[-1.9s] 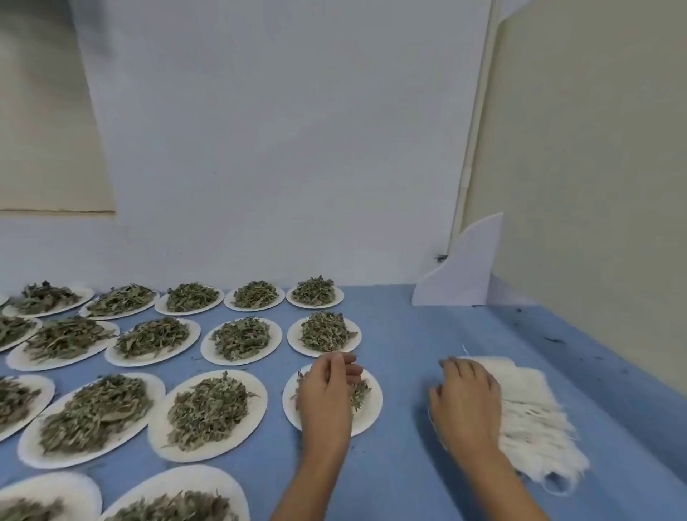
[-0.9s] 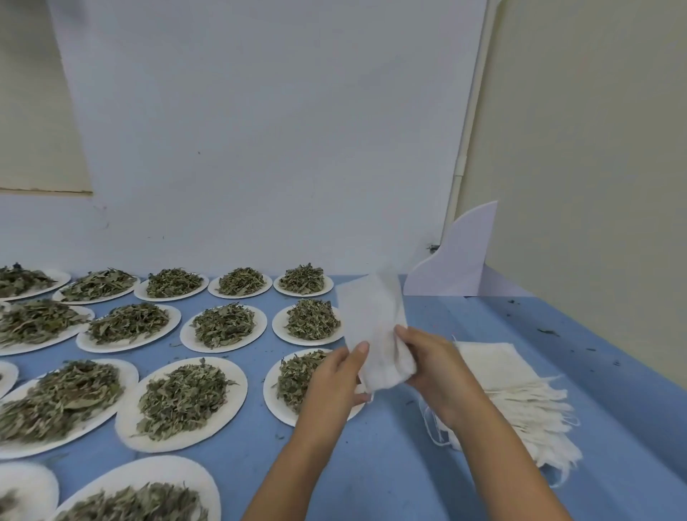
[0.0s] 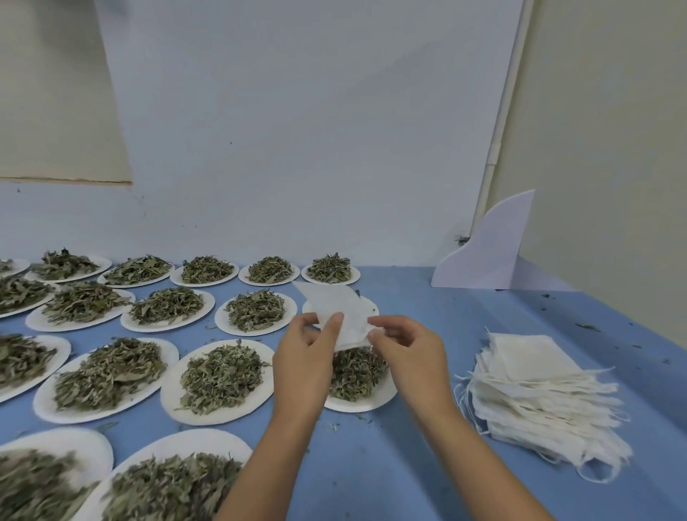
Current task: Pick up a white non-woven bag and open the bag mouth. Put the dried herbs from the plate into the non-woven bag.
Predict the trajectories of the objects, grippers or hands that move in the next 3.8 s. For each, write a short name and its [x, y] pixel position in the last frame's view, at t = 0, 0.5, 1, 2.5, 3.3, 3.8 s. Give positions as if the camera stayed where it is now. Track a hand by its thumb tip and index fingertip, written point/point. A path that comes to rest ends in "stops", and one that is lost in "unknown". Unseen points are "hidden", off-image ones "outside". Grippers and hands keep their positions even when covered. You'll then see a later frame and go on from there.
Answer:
white non-woven drawstring bag: [338, 310] [349, 310] [330, 320] [344, 324] [336, 313] [329, 307]
left hand: [340, 308]/[329, 318] [349, 335]/[337, 317] [354, 327]/[360, 326] [325, 330]/[335, 296] [318, 311]/[318, 288] [337, 315]/[333, 302]
right hand: [369, 332]/[365, 321] [375, 327]/[381, 321] [367, 323]/[369, 320] [357, 319]/[361, 295] [347, 317]/[350, 284] [346, 314]/[347, 323]

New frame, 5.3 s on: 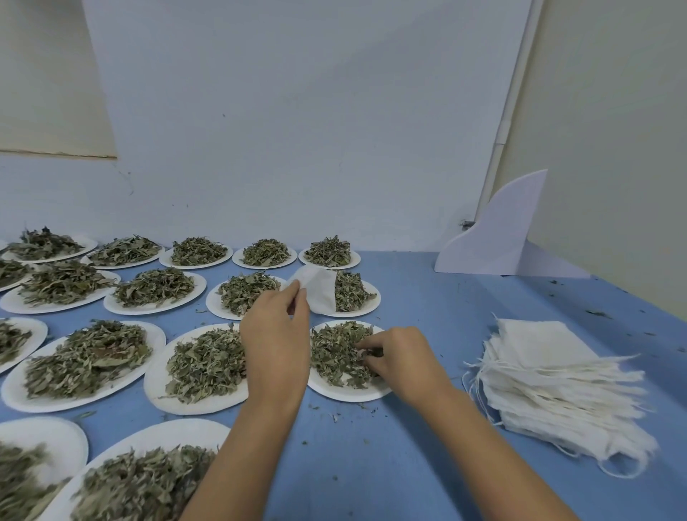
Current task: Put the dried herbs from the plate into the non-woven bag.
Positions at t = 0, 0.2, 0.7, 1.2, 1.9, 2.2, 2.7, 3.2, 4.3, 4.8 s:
white non-woven drawstring bag: [316, 288] [316, 287] [321, 295] [313, 292] [294, 322] [334, 308] [319, 295] [317, 287] [347, 282] [347, 284]
clump of dried herbs: [363, 354] [369, 350] [380, 305] [362, 309] [359, 311] [358, 321] [353, 306] [355, 307] [342, 317] [355, 305]
left hand: [299, 286]/[295, 273] [302, 286]/[296, 271] [304, 305]/[301, 277] [332, 296]/[337, 297] [343, 277]/[350, 298] [359, 303]/[343, 313] [355, 297]/[337, 305] [352, 303]/[338, 310] [329, 298]/[323, 308] [361, 321]/[347, 300]
right hand: [365, 353]/[354, 340] [378, 344]/[361, 332] [384, 310]/[378, 297] [369, 313]/[362, 294] [369, 310]/[357, 291] [360, 315]/[345, 296] [362, 317]/[345, 286] [366, 309]/[350, 293] [356, 318]/[350, 314] [372, 302]/[366, 299]

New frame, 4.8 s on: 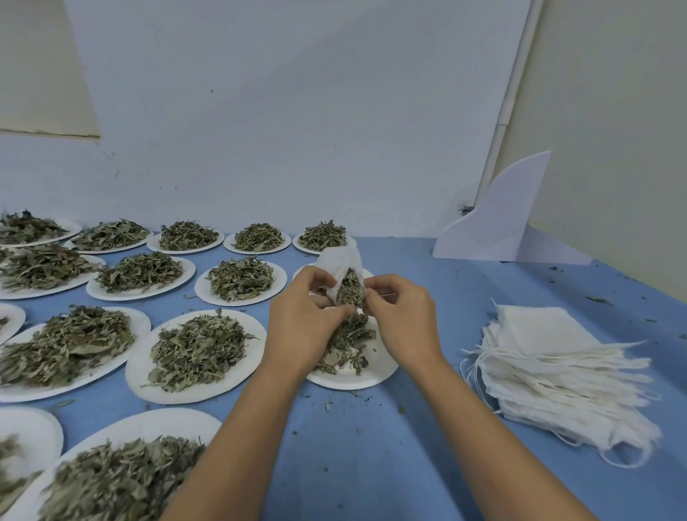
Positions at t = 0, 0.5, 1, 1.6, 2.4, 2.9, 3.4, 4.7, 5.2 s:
white non-woven drawstring bag: [340, 267] [333, 282] [340, 272] [311, 260] [307, 259] [310, 261] [311, 266] [328, 279] [299, 286]
clump of dried herbs: [349, 290] [349, 285] [349, 280] [308, 259] [303, 258] [307, 262] hidden hidden hidden
clump of dried herbs: hidden hidden hidden hidden [329, 338] [330, 334] [358, 310] [348, 281] [340, 280]
left hand: [355, 307]/[340, 285] [311, 293]/[306, 293] [339, 275]/[335, 274] [295, 258]/[292, 260] [289, 260]/[286, 263] [293, 263]/[290, 264] [303, 269]/[302, 273] [353, 292]/[337, 290] [339, 292]/[326, 292]
right hand: [367, 287]/[360, 283] [337, 315]/[332, 310] [344, 284]/[355, 275] [338, 281]/[346, 267] [307, 329]/[312, 305] [334, 337]/[340, 346] [360, 291]/[362, 294] [343, 274]/[344, 280] [351, 273]/[346, 273]

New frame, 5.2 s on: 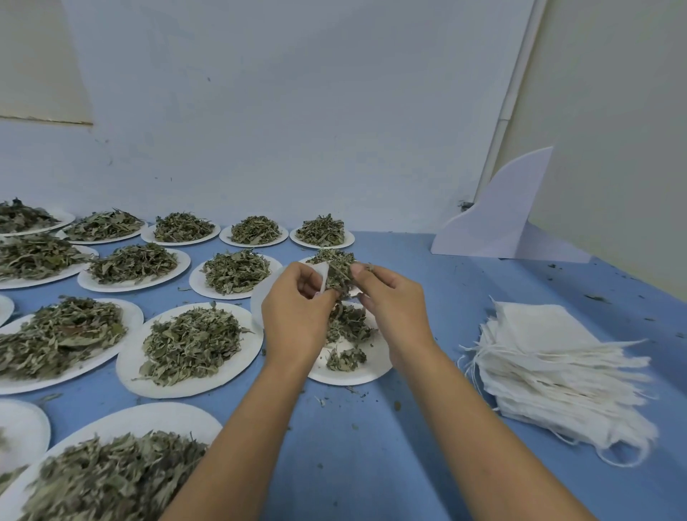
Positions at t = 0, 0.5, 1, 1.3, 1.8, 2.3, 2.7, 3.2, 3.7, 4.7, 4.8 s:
white non-woven drawstring bag: [295, 279] [292, 280] [306, 277] [302, 275] [322, 272] [340, 278] [330, 277] [336, 279] [339, 274] [328, 278] [333, 278]
clump of dried herbs: [338, 274] [342, 276] [347, 280] [354, 279] [337, 273] [356, 286] [351, 284] [344, 283] [338, 282] [327, 281] [333, 284]
left hand: [337, 286]/[323, 286] [338, 289]/[322, 285] [354, 296]/[341, 266] [362, 285]/[346, 268] [343, 279]/[322, 270] [358, 294]/[343, 277] [326, 280]/[320, 274] [326, 275]/[328, 272] [336, 283]/[332, 265] [328, 283]/[314, 276] [327, 289]/[319, 276]
right hand: [349, 267]/[344, 267] [354, 291]/[352, 264] [352, 281]/[352, 270] [363, 281]/[349, 276] [369, 269]/[349, 272] [366, 275]/[359, 268] [341, 285]/[336, 285] [341, 291]/[337, 290] [353, 276]/[347, 278] [350, 272]/[342, 271] [353, 271]/[345, 269]

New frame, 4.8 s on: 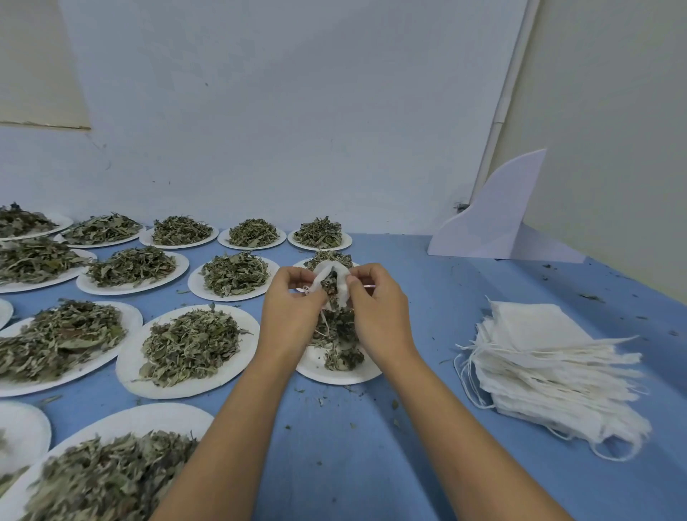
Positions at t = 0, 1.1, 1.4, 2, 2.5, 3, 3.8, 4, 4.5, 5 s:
white non-woven drawstring bag: [331, 279] [336, 278] [326, 279] [308, 258] [295, 259] [298, 264] [310, 278] [310, 279] [319, 287] [309, 283]
clump of dried herbs: hidden hidden hidden [326, 322] [326, 322] [328, 332] [331, 329] [343, 315] [346, 297] [360, 311]
left hand: [324, 290]/[317, 277] [349, 293]/[322, 269] [332, 277]/[308, 265] [306, 252]/[278, 254] [292, 242]/[267, 247] [296, 246]/[270, 253] [302, 269]/[289, 271] [302, 273]/[291, 276] [316, 279]/[312, 284] [348, 311]/[347, 300]
right hand: [350, 272]/[343, 270] [358, 268]/[350, 267] [341, 275]/[334, 279] [319, 353]/[330, 284] [308, 332]/[320, 284] [317, 327]/[313, 320] [355, 331]/[339, 326] [352, 308]/[343, 297] [343, 297]/[347, 285] [358, 310]/[351, 295]

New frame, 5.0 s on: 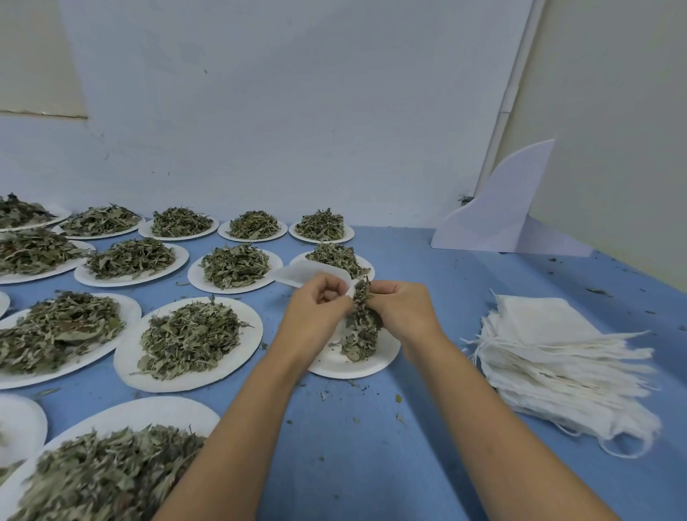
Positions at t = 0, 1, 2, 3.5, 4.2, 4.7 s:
white non-woven drawstring bag: [311, 275] [300, 275] [312, 276] [348, 282] [320, 287] [313, 272]
clump of dried herbs: [363, 304] [349, 290] [341, 289] [353, 286] [321, 283] [312, 273]
left hand: [351, 304]/[350, 293] [354, 295]/[338, 292] [349, 289]/[326, 288] [348, 319]/[340, 286] [315, 286]/[305, 283] [312, 264]/[290, 274]
right hand: [361, 303]/[354, 288] [342, 283]/[335, 285] [357, 274]/[332, 277] [365, 274]/[362, 277] [334, 291]/[334, 294] [337, 345]/[356, 309]

